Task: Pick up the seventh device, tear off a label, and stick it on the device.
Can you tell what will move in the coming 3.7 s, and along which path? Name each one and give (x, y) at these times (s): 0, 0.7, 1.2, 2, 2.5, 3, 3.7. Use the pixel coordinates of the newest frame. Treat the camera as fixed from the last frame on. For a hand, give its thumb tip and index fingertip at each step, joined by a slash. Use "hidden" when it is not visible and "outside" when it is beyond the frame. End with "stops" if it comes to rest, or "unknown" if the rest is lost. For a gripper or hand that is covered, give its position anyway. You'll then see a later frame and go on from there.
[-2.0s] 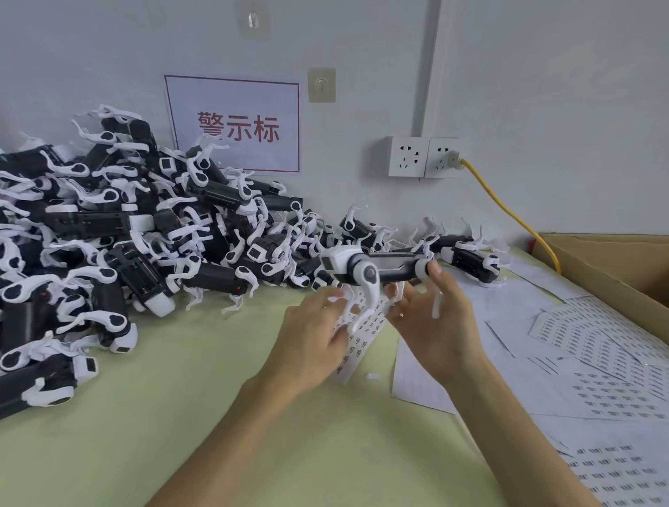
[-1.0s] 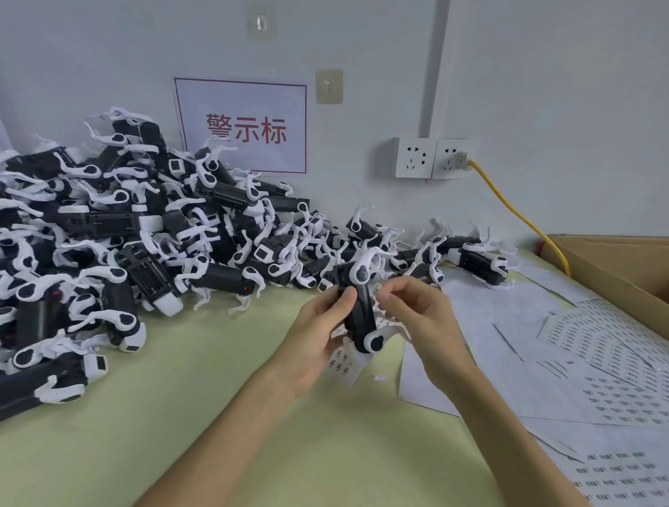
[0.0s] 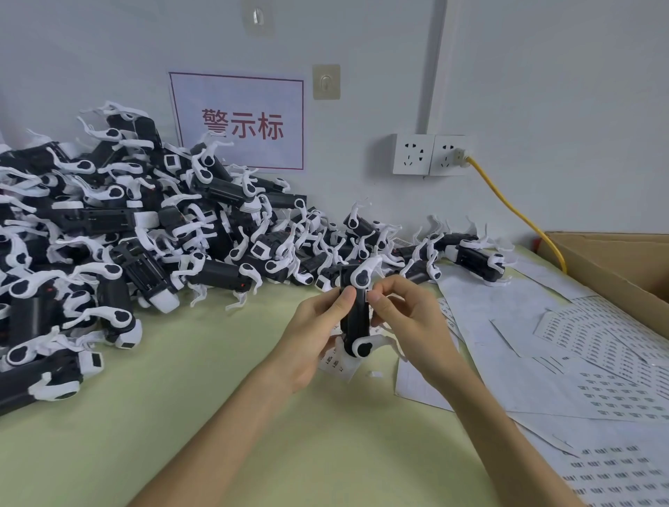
black and white robot dog toy: (355, 312) (360, 313) (358, 309) (356, 307) (355, 308) (350, 304) (340, 309)
small white label sticker: (367, 296) (371, 294) (368, 296) (370, 295) (360, 290) (351, 284) hidden
left hand: (354, 286)/(372, 294) (365, 304)/(378, 295) (367, 304)/(373, 294) (364, 312)/(366, 293) (367, 314)/(366, 293) (356, 300)/(368, 295) (348, 285)/(363, 296)
right hand: (368, 295)/(368, 305) (370, 291)/(371, 302) (370, 292)/(370, 303) (371, 292)/(371, 303) (369, 294)/(375, 308) (382, 283)/(376, 301) (358, 309)/(355, 304)

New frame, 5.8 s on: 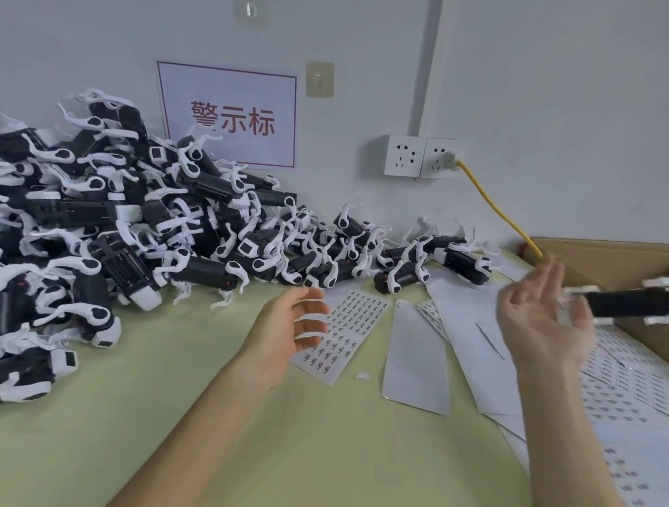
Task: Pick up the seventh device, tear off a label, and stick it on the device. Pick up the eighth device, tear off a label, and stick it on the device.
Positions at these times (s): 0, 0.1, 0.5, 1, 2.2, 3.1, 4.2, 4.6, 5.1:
black and white robot dog toy: hidden (606, 302) (617, 315) (611, 308) hidden hidden hidden hidden hidden
black and white robot dog toy: (204, 272) (204, 272) (204, 272) (204, 272) (204, 272) (204, 272) (358, 306) (371, 318) (365, 304)
left hand: (309, 290)/(325, 298) (307, 289)/(323, 295) (302, 289)/(316, 291) (306, 295)/(321, 299) (309, 301)/(321, 301) (254, 286)/(255, 282) (352, 309)/(361, 303) (368, 326)/(378, 303) (355, 313)/(362, 287)

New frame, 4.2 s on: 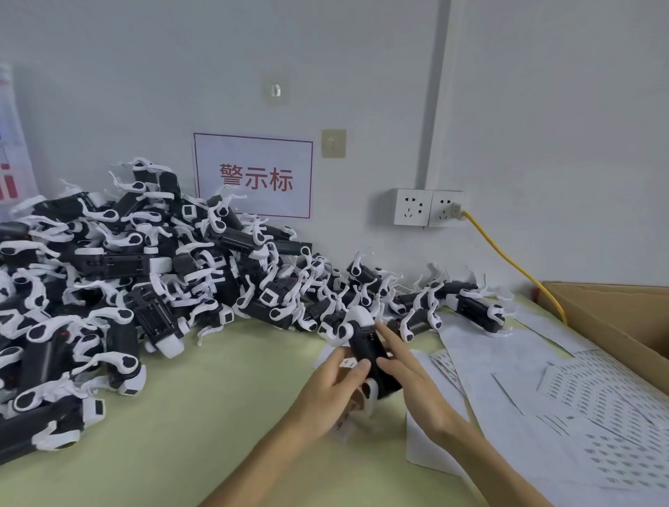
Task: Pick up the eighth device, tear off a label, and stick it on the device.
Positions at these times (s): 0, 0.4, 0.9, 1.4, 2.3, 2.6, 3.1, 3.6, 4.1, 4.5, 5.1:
black and white robot dog toy: (371, 358) (384, 370) (378, 356) (312, 319) (302, 341) (310, 349) (312, 351) (338, 351) (350, 359) (330, 344) (332, 346)
white sheet of printed labels: (345, 423) (345, 423) (345, 423) (345, 423) (355, 390) (364, 403) (364, 409) (376, 419) (387, 425) (378, 409) (375, 421)
left hand: (366, 359)/(374, 353) (382, 378)/(391, 354) (369, 364)/(375, 338) (312, 317)/(324, 330) (318, 324)/(329, 330) (326, 338)/(335, 341) (333, 343)/(339, 347) (367, 365)/(357, 338) (370, 383)/(365, 355) (354, 366)/(351, 350) (351, 369)/(351, 352)
right hand: (375, 355)/(370, 323) (383, 341)/(387, 348) (387, 340)/(382, 345) (355, 391)/(354, 354) (379, 399)/(352, 351) (360, 374)/(348, 363) (362, 384)/(362, 381) (367, 384)/(365, 389) (379, 384)/(380, 398) (369, 368)/(366, 378) (368, 383)/(371, 390)

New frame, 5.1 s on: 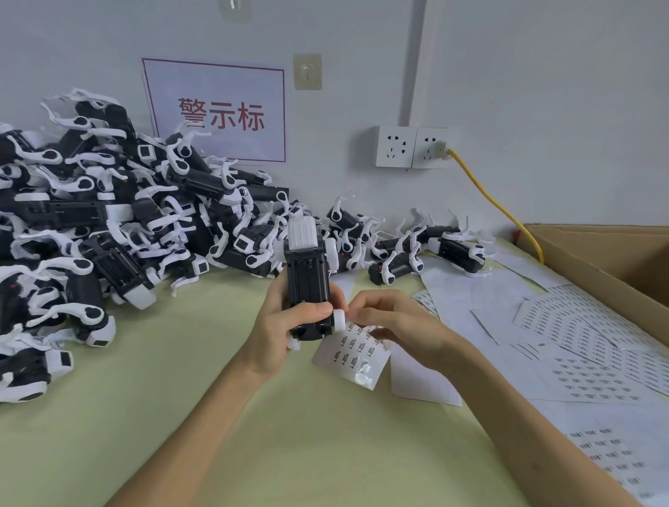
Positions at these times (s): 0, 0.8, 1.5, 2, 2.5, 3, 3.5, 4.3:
black and white robot dog toy: (308, 284) (280, 276) (287, 285) (280, 283) (292, 275) (300, 276) (307, 279) (370, 253)
white sheet of printed labels: (353, 353) (329, 343) (313, 365) stops
small white label sticker: hidden (364, 288) (344, 299) (347, 298) (346, 305) (344, 309) hidden hidden
left hand: (328, 306)/(329, 292) (304, 285)/(300, 272) (300, 271)/(322, 279) (288, 265)/(307, 264) (309, 287)/(321, 275) (316, 293)/(323, 275) (331, 297)/(328, 279) (320, 281)/(331, 291)
right hand: (347, 320)/(350, 327) (370, 288)/(368, 285) (343, 305)/(346, 295) (347, 302)/(350, 295) (346, 304)/(343, 309) (342, 310)/(344, 315) (351, 314)/(353, 316) (385, 266)/(418, 234)

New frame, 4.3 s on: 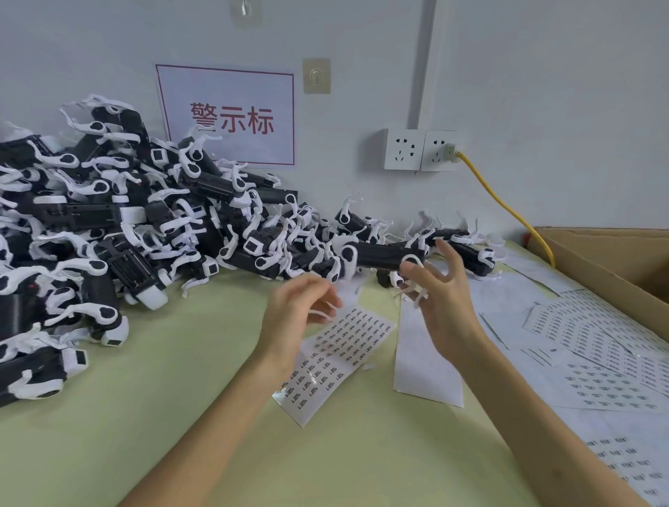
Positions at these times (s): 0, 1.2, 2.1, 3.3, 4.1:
black and white robot dog toy: (378, 256) (351, 299) (351, 305) (350, 305) (335, 307)
left hand: (329, 284)/(340, 294) (358, 299)/(354, 292) (364, 309)/(339, 303) (366, 306)/(344, 296) (333, 276)/(364, 291)
right hand: (394, 269)/(427, 237) (370, 290)/(373, 300) (362, 292)/(365, 300) (361, 289)/(388, 313) (358, 310)/(340, 304)

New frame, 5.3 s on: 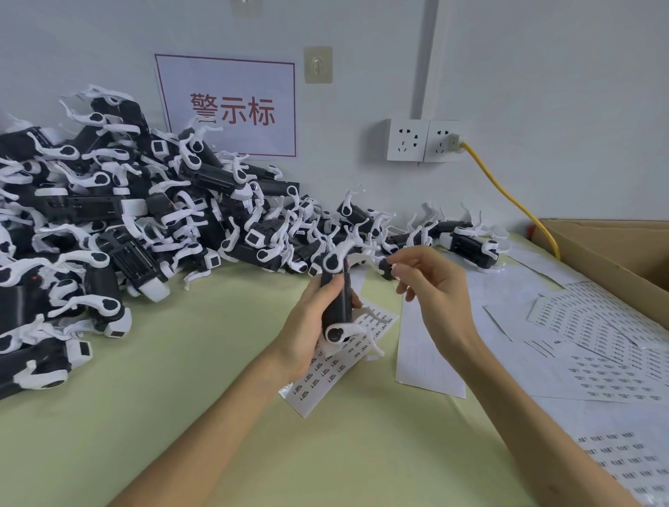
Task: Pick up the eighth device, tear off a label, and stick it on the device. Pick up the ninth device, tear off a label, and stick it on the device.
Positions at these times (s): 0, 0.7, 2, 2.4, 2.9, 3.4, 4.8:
black and white robot dog toy: (336, 298) (353, 307) (427, 246) outside hidden hidden hidden
black and white robot dog toy: (267, 232) (267, 232) (267, 232) (267, 232) (267, 232) (265, 228) (391, 260)
left hand: (344, 275)/(354, 285) (354, 294)/(363, 292) (290, 259)/(313, 266) (310, 264)/(329, 275) (316, 284)/(314, 272) (263, 241)/(247, 224) (321, 250)/(340, 267)
right hand: (397, 270)/(387, 264) (365, 286)/(381, 300) (464, 241)/(438, 252) (585, 254)/(561, 230) (408, 287)/(396, 289) (381, 308)/(370, 313) (385, 283)/(384, 254)

